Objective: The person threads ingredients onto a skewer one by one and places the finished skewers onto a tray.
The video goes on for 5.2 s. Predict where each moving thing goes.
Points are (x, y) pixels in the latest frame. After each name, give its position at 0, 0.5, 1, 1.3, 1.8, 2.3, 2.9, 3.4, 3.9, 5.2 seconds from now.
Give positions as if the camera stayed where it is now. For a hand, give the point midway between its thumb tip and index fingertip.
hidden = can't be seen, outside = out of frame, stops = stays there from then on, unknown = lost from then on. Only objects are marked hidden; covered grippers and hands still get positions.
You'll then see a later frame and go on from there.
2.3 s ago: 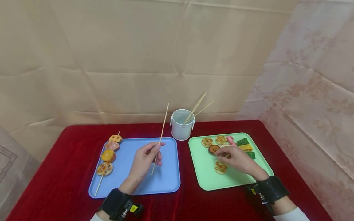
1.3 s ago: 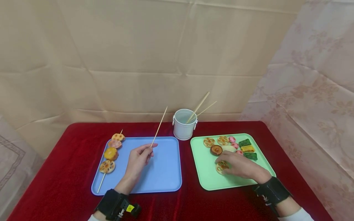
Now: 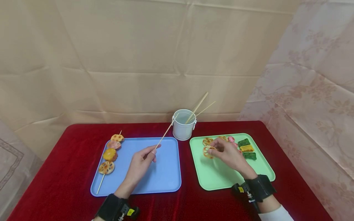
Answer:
thin bamboo skewer: (159, 144) (165, 148) (169, 153) (168, 153) (169, 154) (171, 154) (174, 155) (178, 156) (177, 155) (170, 150)
lotus root slice: (209, 152) (204, 141) (204, 134) (203, 133) (203, 133) (200, 135) (194, 138) (187, 144) (183, 148) (169, 152)
left hand: (158, 148) (160, 155) (161, 159) (161, 160) (161, 160) (162, 161) (169, 162) (174, 164) (175, 162) (167, 160)
right hand: (210, 150) (207, 138) (208, 131) (208, 131) (208, 131) (204, 132) (199, 134) (192, 140) (186, 145) (213, 140)

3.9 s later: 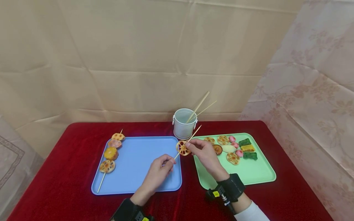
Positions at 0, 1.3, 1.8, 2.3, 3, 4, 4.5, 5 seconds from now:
thin bamboo skewer: (178, 154) (171, 150) (171, 151) (171, 151) (172, 152) (176, 157) stops
lotus root slice: (184, 148) (170, 152) (170, 153) (170, 154) (171, 154) (175, 159) stops
brown mushroom cap: (217, 149) (217, 149) (216, 150) (217, 150) (213, 144) (200, 138) (201, 133) (198, 135)
left hand: (175, 161) (167, 159) (166, 161) (167, 161) (167, 162) (171, 166) stops
right hand: (187, 144) (214, 139) (217, 146) (216, 147) (212, 142) (202, 133) (203, 129) (200, 130)

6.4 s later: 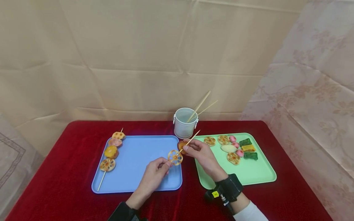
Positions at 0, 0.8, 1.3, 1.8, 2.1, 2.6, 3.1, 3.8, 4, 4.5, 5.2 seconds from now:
lotus root slice: (210, 141) (210, 141) (210, 141) (209, 141) (209, 141) (208, 142) (207, 135) (204, 131) stops
right hand: (185, 144) (203, 132) (210, 137) (209, 140) (209, 142) (208, 139) (208, 132) (206, 128) stops

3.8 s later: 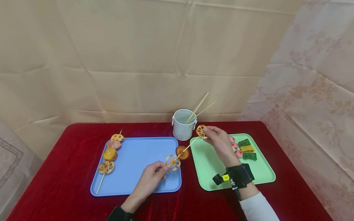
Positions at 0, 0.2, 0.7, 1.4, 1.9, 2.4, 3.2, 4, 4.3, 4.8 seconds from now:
lotus root slice: (202, 131) (202, 131) (202, 131) (201, 132) (201, 131) (198, 135) (190, 143) (188, 144) (187, 143) (184, 144)
right hand: (204, 128) (204, 129) (204, 129) (204, 129) (204, 129) (201, 131) (195, 139) (192, 141) (192, 141) (189, 141)

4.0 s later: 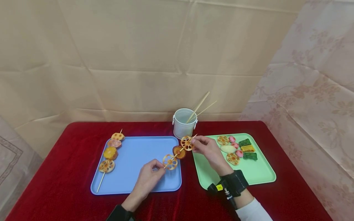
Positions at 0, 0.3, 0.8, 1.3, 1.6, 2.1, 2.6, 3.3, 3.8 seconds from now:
thin bamboo skewer: (174, 158) (174, 158) (171, 160) (160, 156) (147, 156) (130, 158) (126, 159) stops
lotus root slice: (170, 162) (170, 162) (168, 164) (158, 161) (146, 161) (130, 161) (126, 161) stops
brown mushroom cap: (179, 152) (180, 152) (177, 153) (164, 149) (151, 148) (133, 150) (129, 150) stops
lotus root slice: (188, 143) (187, 143) (184, 143) (170, 138) (155, 137) (136, 140) (131, 140) stops
left hand: (166, 170) (166, 169) (165, 170) (155, 170) (144, 169) (128, 170) (125, 170) (129, 162) unknown

